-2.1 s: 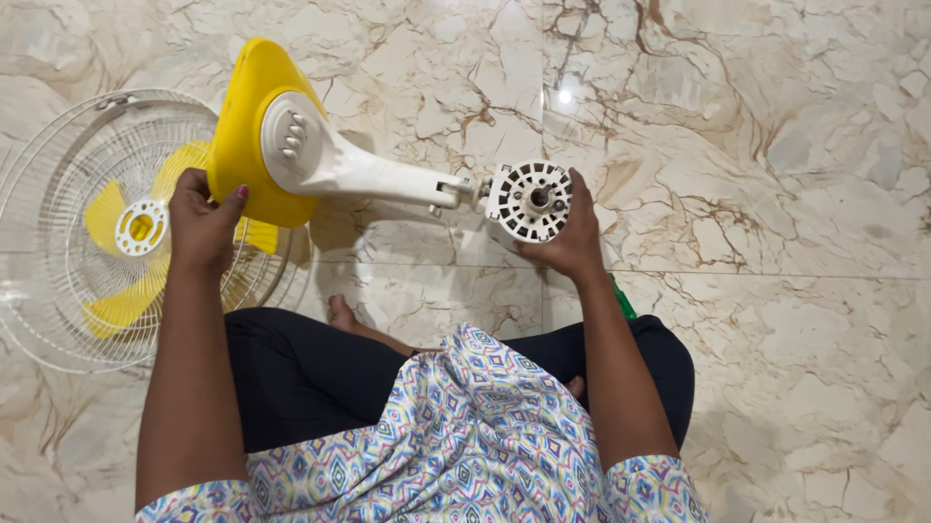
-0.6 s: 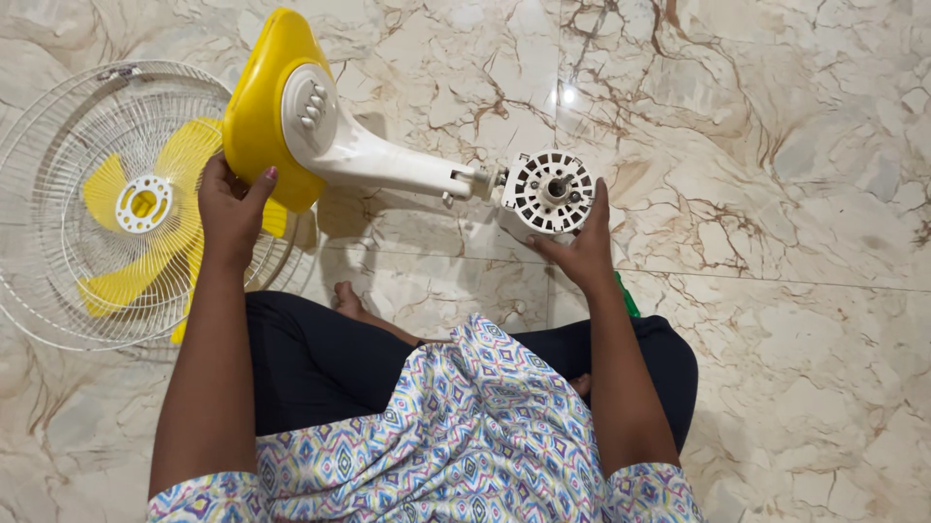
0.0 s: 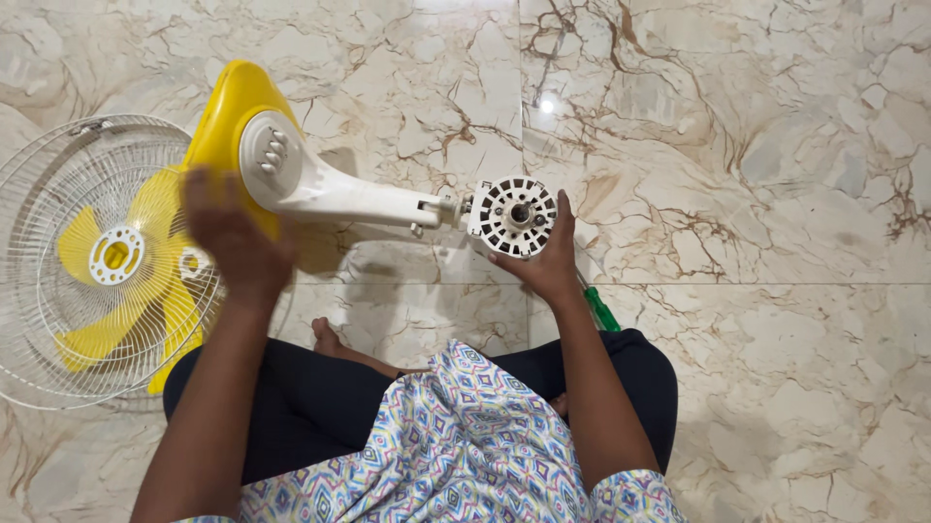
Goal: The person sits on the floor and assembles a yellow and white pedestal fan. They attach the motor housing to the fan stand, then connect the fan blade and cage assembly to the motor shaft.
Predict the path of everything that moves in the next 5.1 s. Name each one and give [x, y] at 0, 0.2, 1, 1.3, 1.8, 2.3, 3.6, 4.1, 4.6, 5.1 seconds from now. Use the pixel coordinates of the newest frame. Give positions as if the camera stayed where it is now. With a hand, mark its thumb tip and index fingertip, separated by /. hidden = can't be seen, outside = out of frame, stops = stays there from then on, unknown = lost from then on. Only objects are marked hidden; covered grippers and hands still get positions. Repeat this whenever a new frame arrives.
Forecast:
yellow and white fan stand with motor: [337, 195] [331, 197] [322, 203] [322, 201] [315, 208] [312, 209] [316, 209] [325, 209] [321, 199] [337, 205]
left hand: [295, 213]/[231, 176] [431, 248]/[419, 186] [491, 213]/[496, 182] [492, 211]/[497, 182] [487, 217]/[497, 189] [487, 217]/[496, 190] [508, 148]/[513, 176] [494, 141]/[500, 151] [395, 227]/[385, 199] [293, 229]/[252, 202]
right hand: [491, 259]/[566, 192] [493, 267]/[561, 187] [540, 223]/[541, 196] [542, 219]/[543, 196] [542, 223]/[541, 201] [549, 214]/[533, 206] [543, 215]/[529, 206] [544, 212]/[527, 205] [508, 256]/[532, 189] [497, 273]/[554, 205]

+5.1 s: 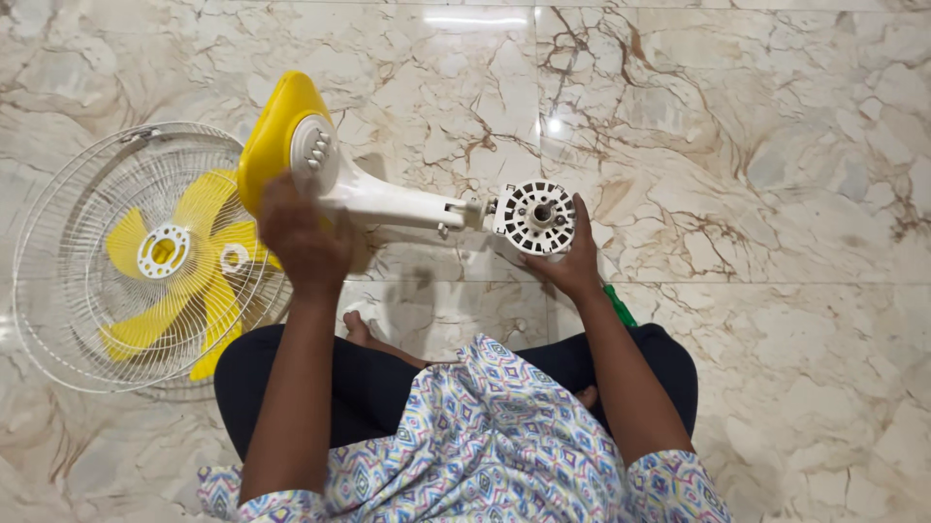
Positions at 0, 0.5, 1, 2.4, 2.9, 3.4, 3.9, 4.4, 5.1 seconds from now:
left hand: [341, 208]/[309, 179] [305, 193]/[254, 181] [316, 185]/[230, 176] [500, 244]/[485, 227] [490, 255]/[471, 227] [179, 371]/[156, 355] [197, 371]/[199, 358] [215, 367]/[236, 355] [199, 344]/[221, 336]
right hand: [523, 259]/[579, 195] [525, 265]/[580, 205] [522, 271]/[582, 216] [515, 255]/[538, 189] [515, 252]/[550, 190] [526, 264]/[568, 221] [525, 300]/[545, 240] [554, 280]/[559, 230] [542, 282]/[558, 270]

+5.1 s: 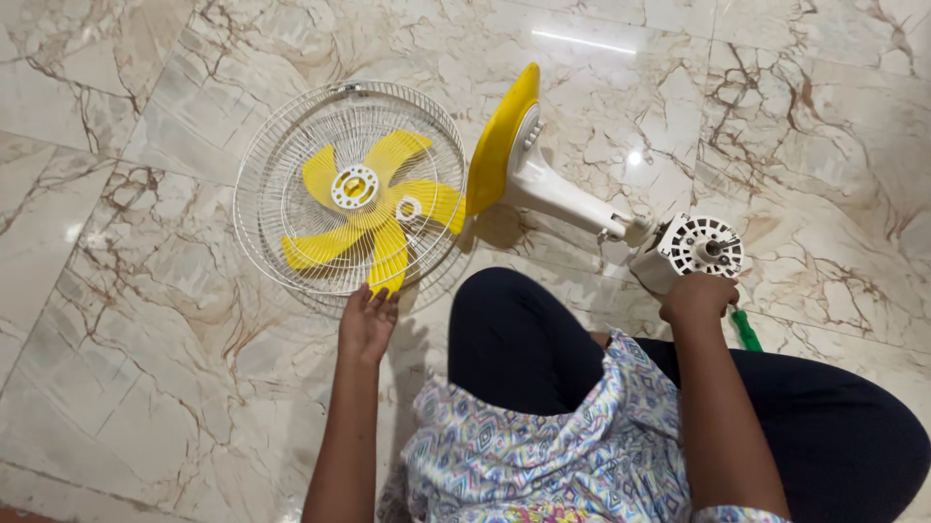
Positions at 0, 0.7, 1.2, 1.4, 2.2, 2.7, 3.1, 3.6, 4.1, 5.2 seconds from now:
white wire rear fan grille: [352, 187] [352, 187] [352, 187] [331, 201] [328, 209] [407, 199] [673, 264] [500, 191] [301, 234] [363, 236]
left hand: [364, 284]/[377, 284] [361, 277]/[374, 278] [347, 267]/[356, 270] [349, 262]/[358, 258] [315, 312]/[317, 309] [323, 362]/[334, 319] [518, 344]/[534, 313] [368, 324]/[391, 294] [312, 331]/[322, 325] [395, 310]/[399, 310]
right hand: [676, 308]/[690, 302] [686, 308]/[706, 285] [749, 320]/[780, 305] [753, 331]/[784, 316] [714, 344]/[733, 325] [756, 328]/[760, 312] [923, 397]/[829, 313] [877, 361]/[825, 327] [808, 342]/[777, 327] [707, 322]/[721, 311]

